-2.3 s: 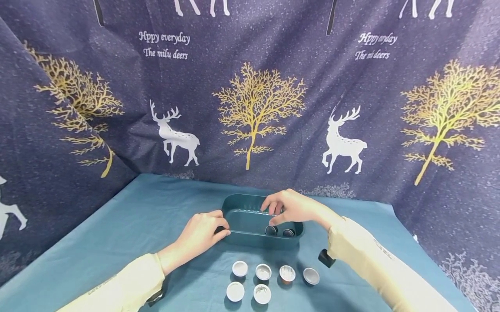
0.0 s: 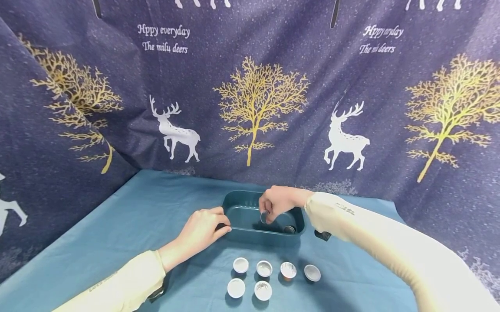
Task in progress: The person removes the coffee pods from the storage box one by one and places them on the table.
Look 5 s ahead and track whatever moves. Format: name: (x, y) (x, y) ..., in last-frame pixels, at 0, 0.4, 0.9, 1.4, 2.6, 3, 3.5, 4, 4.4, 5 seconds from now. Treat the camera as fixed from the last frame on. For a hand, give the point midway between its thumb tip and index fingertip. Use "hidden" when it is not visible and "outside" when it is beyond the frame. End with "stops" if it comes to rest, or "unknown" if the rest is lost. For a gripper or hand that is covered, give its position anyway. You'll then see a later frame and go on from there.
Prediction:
coffee pod with foil lid: (265, 218) (265, 213) (268, 214) (272, 227) (287, 272) (292, 286) (291, 292) stops
right hand: (264, 221) (263, 217) (265, 218) (270, 233) (285, 279) (291, 293) (291, 299) (292, 300) stops

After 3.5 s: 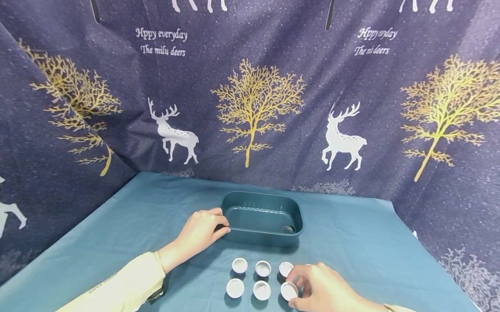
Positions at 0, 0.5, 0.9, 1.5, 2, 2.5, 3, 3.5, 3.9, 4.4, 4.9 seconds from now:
right hand: (289, 298) (290, 299) (289, 300) (292, 301) (295, 300) (298, 289) (298, 248) (293, 227) (292, 217) (291, 223) (289, 230)

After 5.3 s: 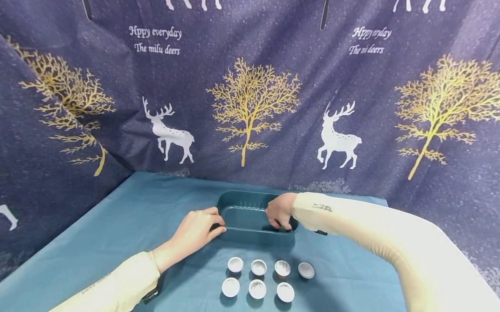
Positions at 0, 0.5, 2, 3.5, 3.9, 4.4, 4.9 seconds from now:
coffee pod with foil lid: (281, 228) hidden (287, 221) (307, 280) (308, 287) (310, 292) hidden
right hand: (286, 230) (287, 231) (287, 228) (305, 288) (306, 296) (309, 301) unknown

